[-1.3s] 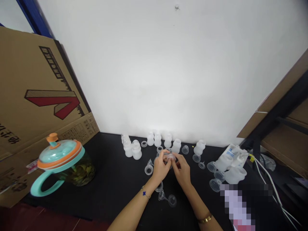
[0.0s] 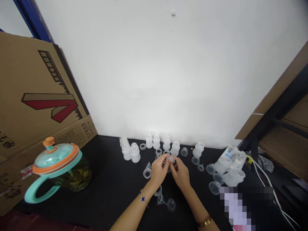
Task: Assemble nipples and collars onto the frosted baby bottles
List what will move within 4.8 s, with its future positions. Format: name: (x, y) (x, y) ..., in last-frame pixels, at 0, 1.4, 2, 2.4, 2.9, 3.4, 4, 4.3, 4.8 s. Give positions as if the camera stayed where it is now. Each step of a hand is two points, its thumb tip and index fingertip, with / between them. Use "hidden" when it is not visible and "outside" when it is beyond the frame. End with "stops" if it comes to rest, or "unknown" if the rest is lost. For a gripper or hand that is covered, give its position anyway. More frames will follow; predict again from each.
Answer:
left hand: (167, 159)/(170, 156) (168, 159)/(170, 155) (168, 158)/(170, 155) (169, 159)/(172, 157) (170, 159)/(171, 159) (169, 160)/(169, 162) (169, 160)/(168, 164) stops

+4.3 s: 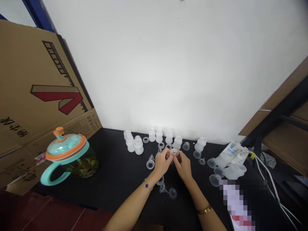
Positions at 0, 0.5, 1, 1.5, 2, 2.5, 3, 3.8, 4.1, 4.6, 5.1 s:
left hand: (172, 153)/(171, 157) (172, 153)/(171, 157) (172, 153)/(174, 153) (171, 152)/(173, 151) (171, 152)/(172, 153) (172, 153)/(172, 152) (172, 153)/(171, 153) (172, 153)/(171, 154) (172, 153)/(172, 152) (172, 153)/(172, 150) (172, 153)/(172, 149)

